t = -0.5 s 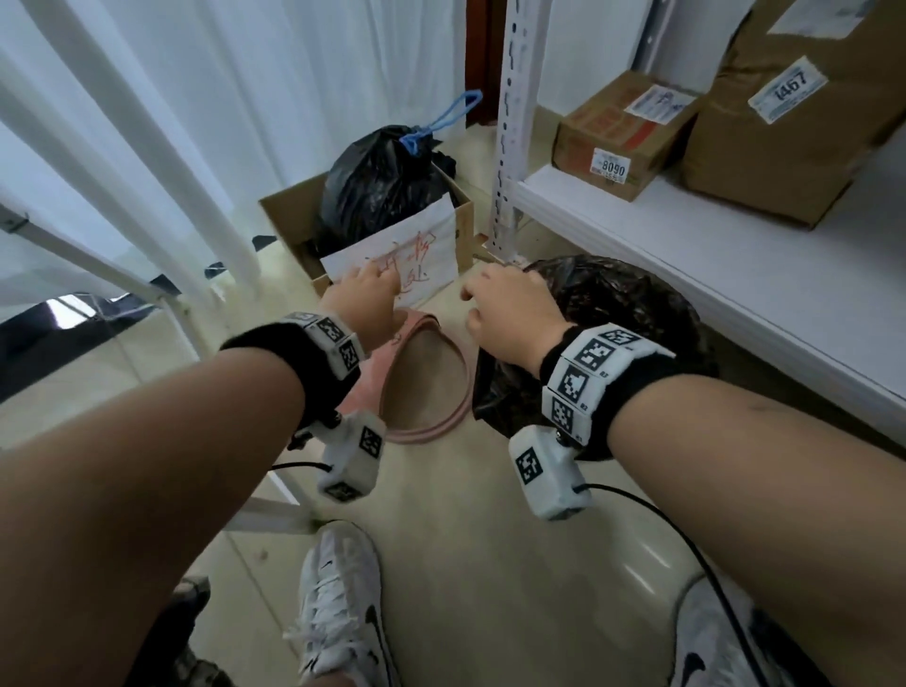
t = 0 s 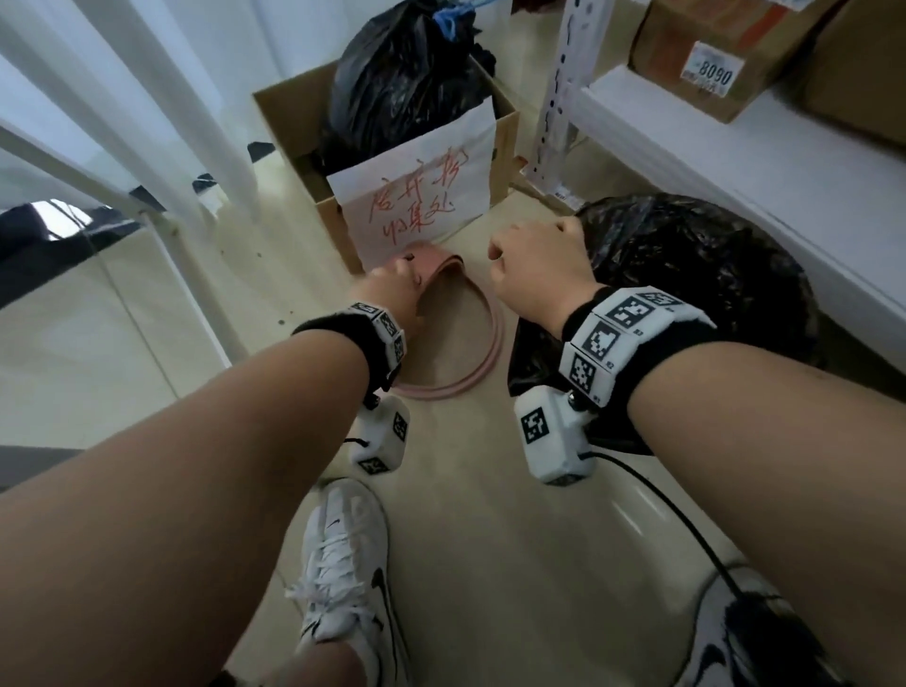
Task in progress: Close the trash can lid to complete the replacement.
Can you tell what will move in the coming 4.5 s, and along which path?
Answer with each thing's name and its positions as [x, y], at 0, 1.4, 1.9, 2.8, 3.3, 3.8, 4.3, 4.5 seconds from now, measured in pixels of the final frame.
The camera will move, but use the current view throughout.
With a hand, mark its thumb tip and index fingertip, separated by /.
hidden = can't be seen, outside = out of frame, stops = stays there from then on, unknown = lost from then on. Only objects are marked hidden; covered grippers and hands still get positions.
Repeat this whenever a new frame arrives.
pink trash can lid with animal face: [436, 320] [866, 231] [762, 266] [737, 261] [696, 302] [723, 292] [732, 296] [725, 294]
left hand: [418, 316]/[397, 262] [788, 78]/outside [609, 210]/[605, 165] [614, 198]/[618, 152] [571, 247]/[568, 198] [589, 244]/[600, 194] [599, 232]/[635, 153] [594, 240]/[623, 174]
right hand: [497, 251]/[494, 256] outside [902, 257]/outside [869, 253]/[901, 160] [815, 282]/[831, 186] [818, 284]/[869, 184] [849, 304]/[873, 183] [841, 301]/[857, 191]

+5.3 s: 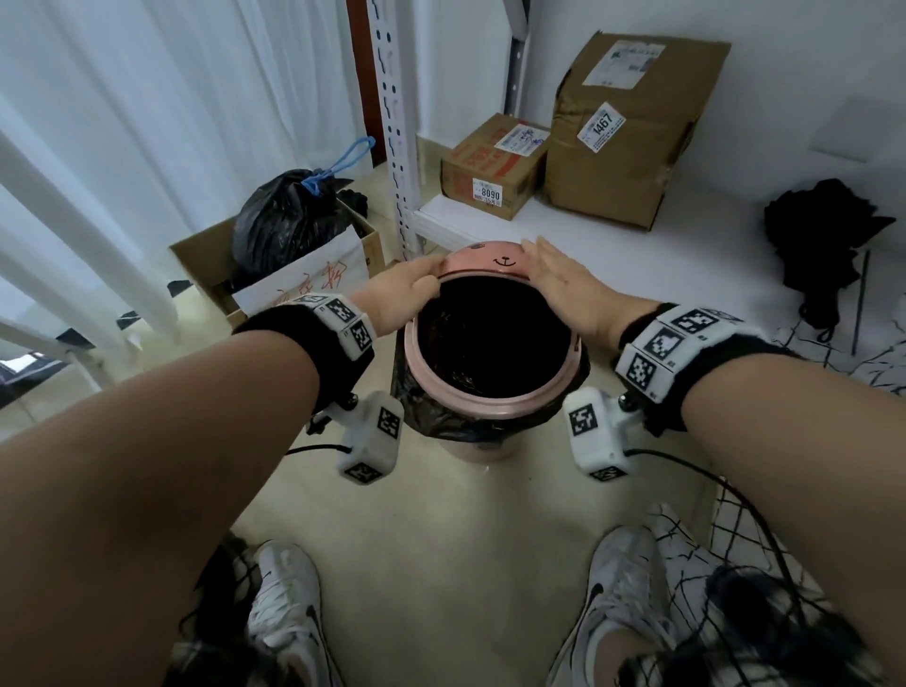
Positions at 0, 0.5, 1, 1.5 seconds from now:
pink trash can lid with animal face: [490, 323] [488, 329] [491, 342] [461, 312]
left hand: [436, 281]/[444, 257] [424, 288]/[431, 312] [448, 280]/[431, 241] [419, 305]/[384, 244]
right hand: [521, 250]/[519, 241] [498, 283]/[498, 243] [487, 349]/[525, 239] [474, 345]/[476, 232]

